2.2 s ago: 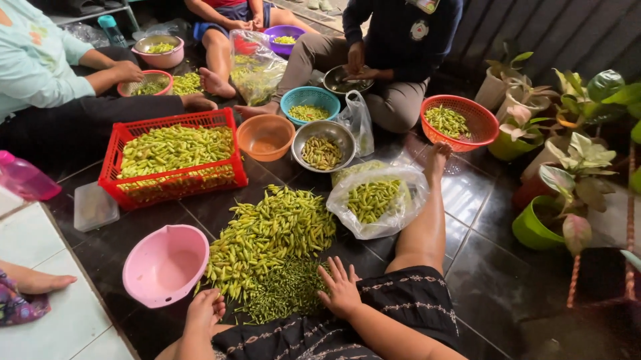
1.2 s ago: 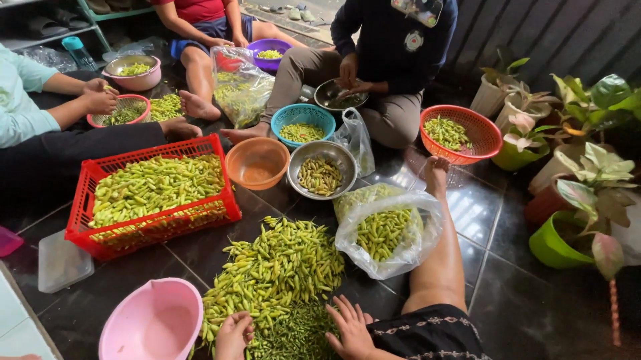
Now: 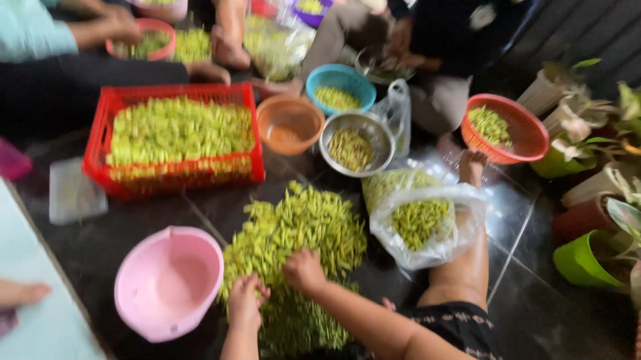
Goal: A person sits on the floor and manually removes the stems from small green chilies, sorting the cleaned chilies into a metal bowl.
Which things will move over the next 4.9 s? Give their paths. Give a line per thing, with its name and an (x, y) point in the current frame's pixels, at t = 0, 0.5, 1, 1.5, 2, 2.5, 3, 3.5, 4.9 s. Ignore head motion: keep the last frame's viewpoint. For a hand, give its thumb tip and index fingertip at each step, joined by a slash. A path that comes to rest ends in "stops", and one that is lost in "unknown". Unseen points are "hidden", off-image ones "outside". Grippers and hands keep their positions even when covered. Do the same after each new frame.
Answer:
handful of green chilies: hidden hidden hidden hidden hidden (246, 297) (271, 297) hidden hidden
left hand: (254, 276)/(254, 278) (262, 272)/(264, 269) (262, 271)/(271, 278) (293, 294)/(293, 293) (267, 284)/(268, 282) (237, 280)/(244, 278) (268, 283)/(270, 285) (295, 298)/(292, 302) (237, 276)/(243, 275)
right hand: (289, 267)/(290, 275) (284, 265)/(282, 264) (286, 269)/(286, 273) (293, 292)/(297, 291) (314, 295)/(311, 290) (264, 256)/(263, 251) (279, 278)/(281, 272) (295, 291)/(299, 295) (259, 264)/(264, 266)

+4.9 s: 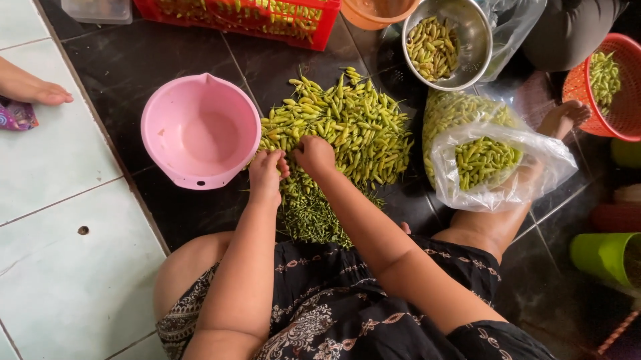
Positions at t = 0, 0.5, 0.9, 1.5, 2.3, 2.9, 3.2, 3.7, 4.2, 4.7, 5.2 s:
handful of green chilies: hidden (305, 180) (305, 178) (295, 169) (304, 172) (303, 176) (303, 178) (302, 181) (288, 180) (289, 172) (298, 188)
left hand: (278, 152)/(283, 153) (312, 167)/(309, 170) (314, 169)/(310, 173) (296, 160)/(300, 158) (317, 173)/(312, 167) (326, 185)/(318, 175) (321, 183)/(315, 175) (305, 173)/(306, 171) (294, 166)/(299, 160) (277, 147)/(294, 159) (311, 169)/(311, 173)
right hand: (298, 149)/(303, 152) (318, 161)/(322, 164) (317, 164)/(320, 170) (330, 186)/(328, 185) (317, 176)/(322, 170) (321, 174)/(324, 176) (321, 172)/(324, 174) (336, 180)/(338, 178) (319, 178)/(320, 182) (325, 184)/(326, 182) (328, 172)/(329, 168)

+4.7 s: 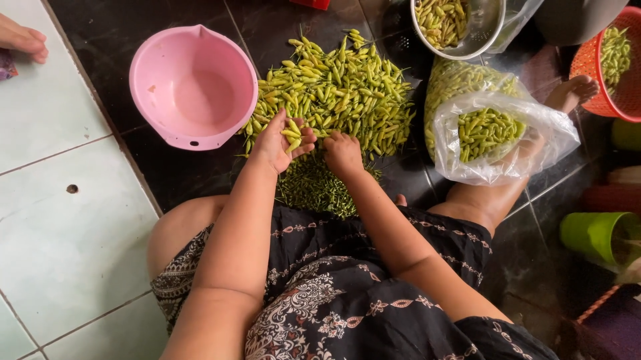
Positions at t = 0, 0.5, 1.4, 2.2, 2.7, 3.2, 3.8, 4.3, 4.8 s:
handful of green chilies: (292, 135) (302, 152) (309, 162) (308, 153) (294, 144) (298, 144) (282, 132) (296, 141) (301, 147)
left hand: (282, 107)/(298, 121) (317, 132)/(315, 138) (330, 155)/(326, 154) (320, 149)/(320, 149) (301, 123)/(303, 128) (308, 124)/(309, 130) (281, 111)/(282, 115) (303, 121)/(304, 128) (317, 136)/(314, 135)
right hand: (328, 152)/(329, 150) (333, 137)/(335, 133) (337, 151)/(335, 144) (345, 147)/(344, 146) (326, 139)/(329, 137) (338, 127)/(339, 125) (318, 141)/(319, 138) (331, 126)/(330, 120) (324, 128)/(325, 130)

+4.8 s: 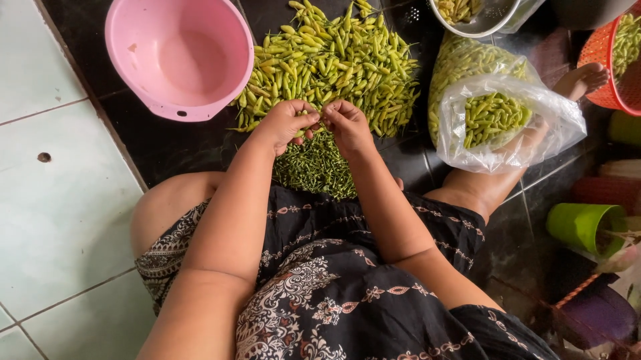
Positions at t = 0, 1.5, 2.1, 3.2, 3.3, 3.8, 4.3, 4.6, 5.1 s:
handful of green chilies: (301, 128) (283, 110) (295, 120) (283, 103) (282, 103) (277, 105) (295, 122) stops
left hand: (320, 117)/(316, 116) (283, 87)/(285, 92) (314, 108)/(308, 108) (285, 84)/(290, 82) (279, 84)/(285, 82) (279, 83)/(276, 86) (313, 102)/(304, 106) (314, 102)/(305, 110) (314, 103)/(304, 112)
right hand: (327, 109)/(328, 111) (314, 109)/(316, 107) (321, 105)/(321, 110) (323, 137)/(327, 134) (310, 128)/(313, 124) (307, 113)/(310, 108) (320, 103)/(322, 107) (322, 99)/(326, 106) (325, 97)/(325, 107)

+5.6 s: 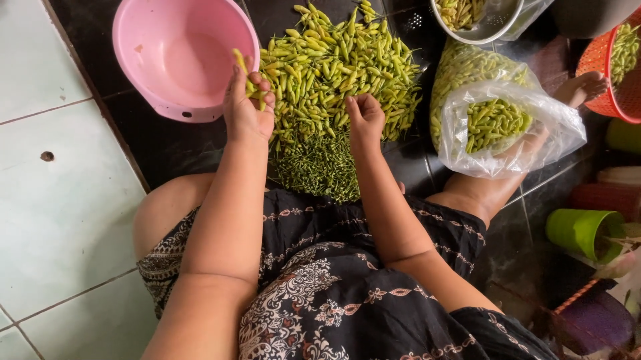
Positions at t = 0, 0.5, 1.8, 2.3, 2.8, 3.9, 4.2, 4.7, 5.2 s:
yellowish chili: (239, 60) (171, 62) stops
handful of green chilies: (255, 93) (270, 94) (305, 121) (304, 121) (298, 118) (303, 123) (300, 112) (301, 120) (303, 125)
left hand: (233, 66)/(247, 58) (262, 70)/(270, 68) (320, 115)/(317, 120) (319, 115)/(316, 118) (305, 103)/(301, 98) (318, 109)/(314, 108) (309, 99)/(314, 90) (317, 112)/(315, 109) (321, 123)/(316, 124)
right hand: (349, 99)/(349, 105) (326, 141)/(325, 138) (324, 116)/(326, 115) (331, 107)/(334, 113) (330, 126)/(333, 126) (335, 131)/(337, 127) (316, 134)/(315, 131) (334, 109)/(336, 110) (328, 109)/(331, 113)

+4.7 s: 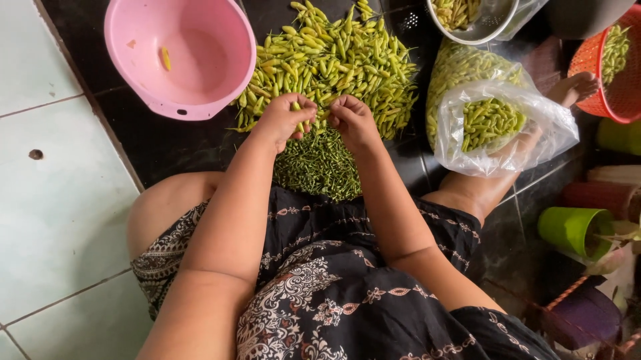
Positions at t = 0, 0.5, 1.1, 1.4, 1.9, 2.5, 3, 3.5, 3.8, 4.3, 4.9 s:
handful of green chilies: (299, 118) (302, 122) (299, 111) (301, 108) (302, 121) (307, 120) (306, 118) (303, 117) (293, 121) (298, 122) (430, 135)
small green chili: hidden hidden hidden hidden (329, 128) (326, 111) (322, 121) hidden hidden hidden hidden
left hand: (316, 110)/(314, 106) (320, 121)/(315, 122) (310, 102)/(308, 96) (312, 103)/(319, 92) (319, 115)/(316, 114) (321, 116)/(317, 109) (318, 125)/(316, 118) (317, 118)/(308, 112) (306, 104)/(302, 104) (302, 105)/(302, 108) (439, 121)/(434, 122)
right hand: (333, 107)/(335, 108) (327, 107)/(330, 111) (327, 133)/(327, 132) (323, 136)/(327, 131) (333, 132)/(334, 127) (334, 109)/(331, 109) (327, 113)/(327, 117) (346, 119)/(346, 117) (325, 177)/(313, 151) (343, 190)/(341, 157) (348, 176)/(360, 156)

